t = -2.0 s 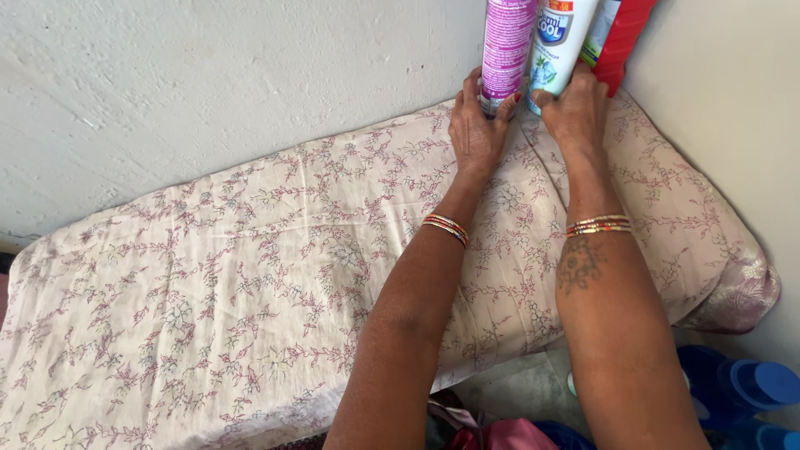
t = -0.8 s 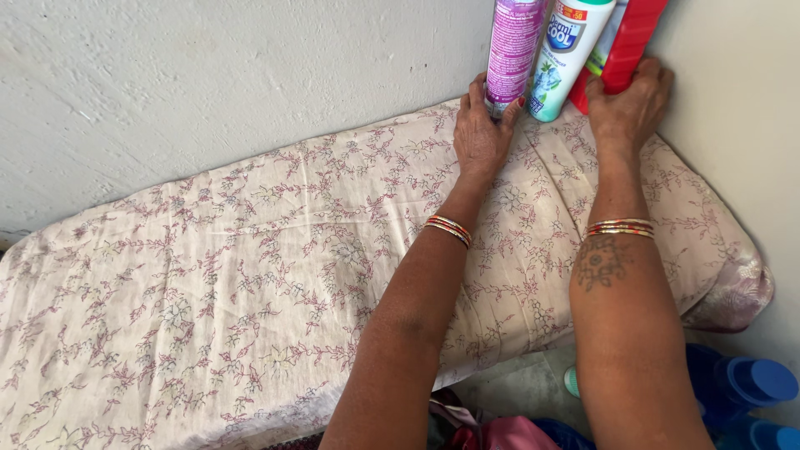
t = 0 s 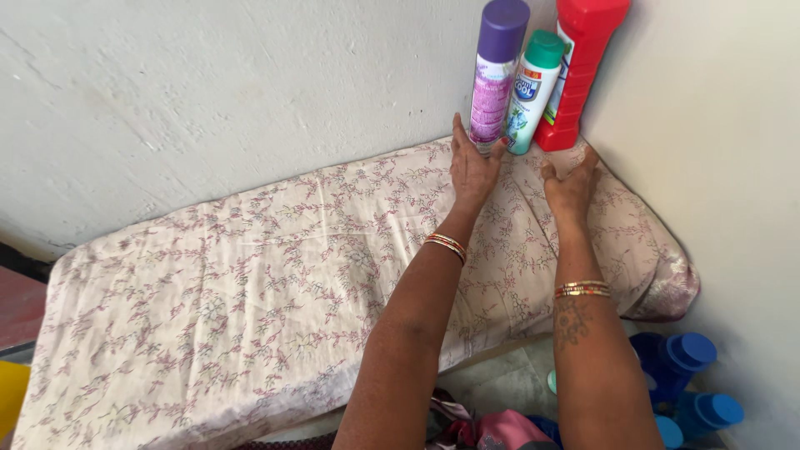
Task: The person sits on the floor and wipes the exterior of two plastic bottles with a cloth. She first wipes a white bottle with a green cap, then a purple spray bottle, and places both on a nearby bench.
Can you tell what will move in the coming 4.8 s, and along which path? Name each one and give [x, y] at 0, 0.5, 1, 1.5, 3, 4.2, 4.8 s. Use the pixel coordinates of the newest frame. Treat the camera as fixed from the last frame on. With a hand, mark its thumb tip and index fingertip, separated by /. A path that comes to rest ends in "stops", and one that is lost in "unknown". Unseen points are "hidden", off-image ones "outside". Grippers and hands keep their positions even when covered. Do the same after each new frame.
purple spray can: [494, 77] [484, 70] [491, 81] [487, 88] [487, 92] [556, 101] [568, 94]
left hand: [504, 142]/[450, 114] [503, 83]/[465, 63] [511, 95]/[471, 77] [511, 117]/[458, 87] [517, 129]/[461, 96] [569, 158]/[527, 119] [565, 159]/[531, 122]
right hand: [544, 164]/[594, 143] [529, 204]/[553, 185] [525, 207]/[547, 189] [526, 208]/[548, 190] [524, 208]/[543, 192] [540, 210]/[566, 180] [552, 197]/[577, 163]

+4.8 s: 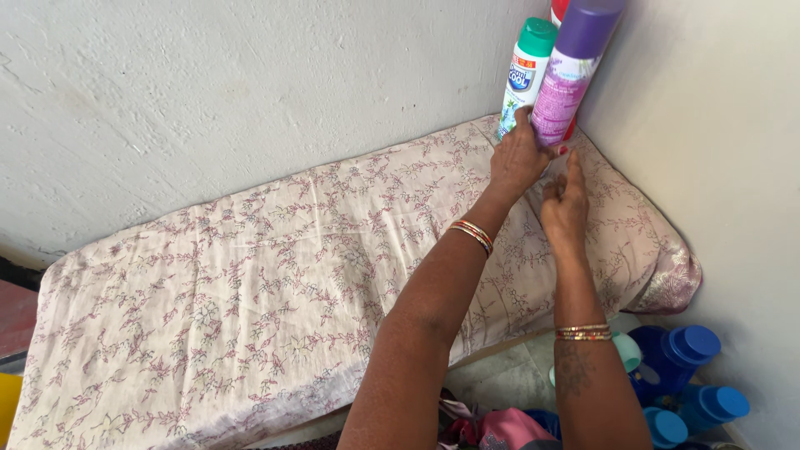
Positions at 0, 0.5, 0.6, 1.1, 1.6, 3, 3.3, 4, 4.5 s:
purple spray can: [565, 80] [565, 84] [570, 82] [561, 83] [558, 81] [565, 129] stops
grey and pink patterned cloth: [455, 419] [455, 419] [455, 419] [455, 419] [455, 419] [455, 419] [455, 419] [417, 430] outside
left hand: [563, 147]/[528, 109] [538, 153]/[524, 119] [539, 152]/[528, 117] [544, 152]/[526, 118] [547, 145]/[530, 117] [531, 226]/[518, 194] [503, 315]/[500, 283] outside outside
right hand: [551, 187]/[575, 151] [549, 160]/[564, 130] [546, 164]/[563, 134] [545, 170]/[575, 137] [542, 161]/[574, 123] [548, 223]/[575, 198] [521, 317]/[519, 302] [421, 438]/[410, 402] outside

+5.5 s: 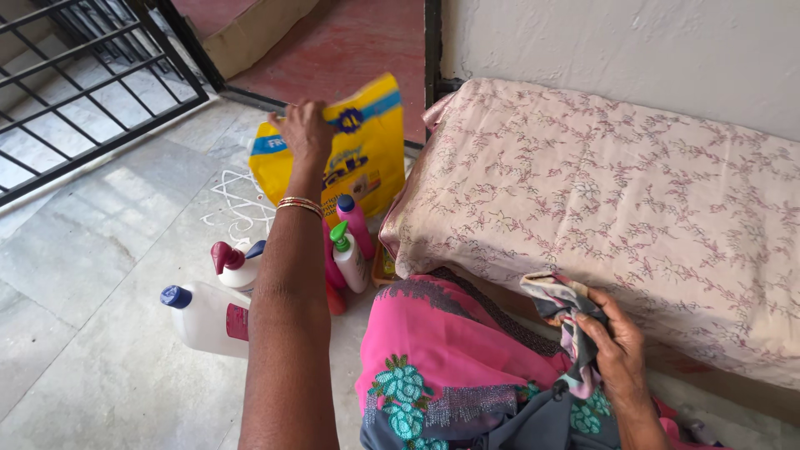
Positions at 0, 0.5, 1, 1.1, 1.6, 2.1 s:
grey and pink patterned cloth: [569, 325] [618, 341] outside outside outside outside
yellow detergent pouch: [340, 156] [462, 146] [743, 122] [774, 163] [680, 236] [657, 243]
right hand: [582, 315]/[579, 287] [633, 326]/[638, 315] outside outside outside outside

